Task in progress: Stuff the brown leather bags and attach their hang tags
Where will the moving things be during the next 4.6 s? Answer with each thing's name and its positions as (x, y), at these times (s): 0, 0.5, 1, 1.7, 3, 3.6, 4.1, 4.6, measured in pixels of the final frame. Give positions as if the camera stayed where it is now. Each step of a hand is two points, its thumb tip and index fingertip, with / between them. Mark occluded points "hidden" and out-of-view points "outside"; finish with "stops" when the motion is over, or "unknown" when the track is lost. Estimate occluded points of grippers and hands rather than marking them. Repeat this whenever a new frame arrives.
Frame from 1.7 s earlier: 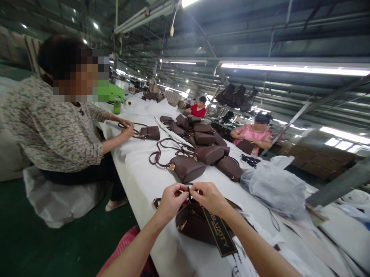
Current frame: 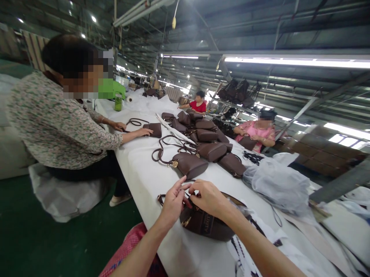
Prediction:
black hang tag: (207, 223) (205, 219) (204, 215) (205, 215) (204, 214) (199, 213) (189, 216) (182, 181)
left hand: (187, 190)/(186, 177) (188, 194)/(187, 179) (190, 192)/(189, 193) (191, 192)/(190, 192) (187, 199)/(186, 196) (181, 190)/(179, 187) (186, 188)/(186, 181) unknown
right hand: (196, 196)/(191, 199) (195, 191)/(192, 196) (195, 191)/(192, 196) (195, 190)/(192, 195) (195, 188)/(193, 192) (206, 197)/(195, 198) (193, 208)/(189, 205) (186, 179)/(187, 181)

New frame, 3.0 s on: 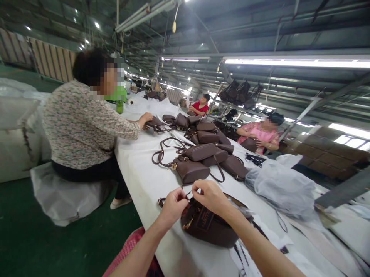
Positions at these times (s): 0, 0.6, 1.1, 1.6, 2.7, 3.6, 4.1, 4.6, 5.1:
brown leather bag: (210, 225) (213, 229) (213, 232) (210, 231) (214, 225) (228, 230) (233, 233) (221, 220) (226, 226)
black hang tag: (205, 219) (199, 218) (189, 221) (181, 185) (152, 228) (179, 228) stops
left hand: (187, 203)/(186, 200) (181, 194)/(179, 191) (186, 191)/(186, 185) unknown
right hand: (196, 192)/(194, 196) (206, 202)/(195, 202) (193, 213)/(189, 209) (186, 182)/(187, 185) (208, 205)/(199, 187) (240, 168)/(246, 157) (335, 222)/(328, 223) (304, 223)/(286, 212) (229, 153)/(227, 156)

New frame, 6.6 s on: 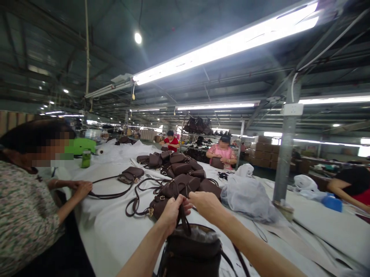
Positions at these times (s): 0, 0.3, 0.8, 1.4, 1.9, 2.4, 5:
brown leather bag: (191, 252) (194, 254) (186, 251) (190, 261) (191, 255) (194, 253) (194, 245)
left hand: (184, 191)/(183, 199) (187, 195)/(185, 201) (182, 193)/(180, 198) (195, 224)/(191, 219) (195, 220)/(187, 219) (194, 218)/(186, 217) unknown
right hand: (194, 199)/(194, 202) (186, 205)/(186, 209) (204, 200)/(208, 207) (195, 209)/(186, 195) (222, 216)/(219, 207) outside (192, 222)/(193, 221)

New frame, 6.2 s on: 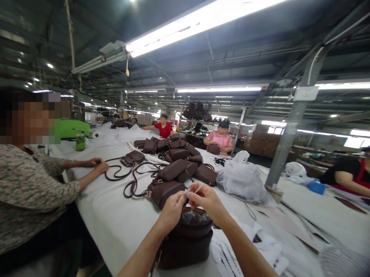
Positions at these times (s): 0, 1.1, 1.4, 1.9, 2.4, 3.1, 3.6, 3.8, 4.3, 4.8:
brown leather bag: (185, 240) (186, 242) (186, 242) (186, 242) (187, 243) (198, 227) (196, 223) (187, 241) stops
white serrated tie strip: (187, 193) (190, 198) (189, 198) (188, 197) (188, 198) (188, 196) (182, 198) (189, 197) (188, 190) (187, 189)
left hand: (188, 193)/(192, 202) (187, 198)/(191, 192) (187, 198)/(191, 196) (185, 200)/(188, 189) (185, 203)/(188, 193) (183, 199)/(184, 195) (183, 198)/(182, 194) (184, 203)/(185, 204) (181, 217)/(195, 206) (188, 210)/(195, 204)
right hand: (187, 192)/(190, 191) (189, 194)/(193, 205) (188, 194)/(193, 205) (187, 195)/(192, 205) (186, 196)/(190, 199) (186, 188)/(185, 191) (182, 195)/(186, 196) (190, 187)/(190, 191) (185, 180)/(187, 184) (184, 174)/(185, 177)

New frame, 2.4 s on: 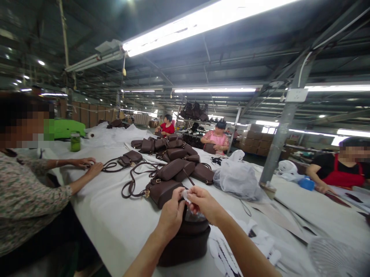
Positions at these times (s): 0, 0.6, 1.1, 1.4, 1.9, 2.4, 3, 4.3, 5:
brown leather bag: (185, 239) (196, 224) (193, 220) (186, 238) (187, 237) (186, 239) (192, 233) (192, 240) (189, 232)
white serrated tie strip: (186, 196) (186, 194) (179, 197) (187, 195) (185, 189) (185, 187) (185, 192) (183, 218) hidden
left hand: (183, 201)/(186, 192) (181, 197)/(181, 193) (180, 197)/(179, 193) (182, 201)/(183, 202) (179, 215)/(192, 204) (185, 208)/(193, 202) (182, 219)/(188, 216) unknown
right hand: (184, 195)/(188, 198) (184, 186)/(182, 189) (180, 193)/(183, 194) (188, 185)/(187, 189) (183, 178)/(185, 182) (182, 173)/(182, 175) (193, 202)/(190, 201) (204, 231)/(194, 231) unknown

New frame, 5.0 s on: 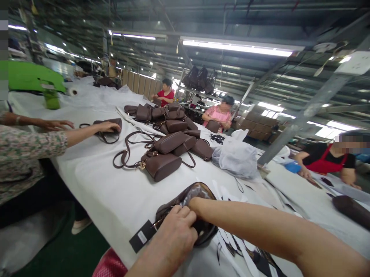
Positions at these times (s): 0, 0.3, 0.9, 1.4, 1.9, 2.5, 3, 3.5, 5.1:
brown leather bag: (191, 214) (196, 217) (210, 238) (200, 224) (207, 237) (200, 228) (201, 227) (204, 228) (223, 259)
left hand: (197, 235)/(192, 242) (188, 222)/(190, 230) (204, 204)/(206, 197) (175, 192)/(182, 191) (212, 243)/(222, 232) (181, 190)/(183, 182) (206, 232)/(213, 230) (211, 233)/(219, 232) (196, 216)/(203, 221)

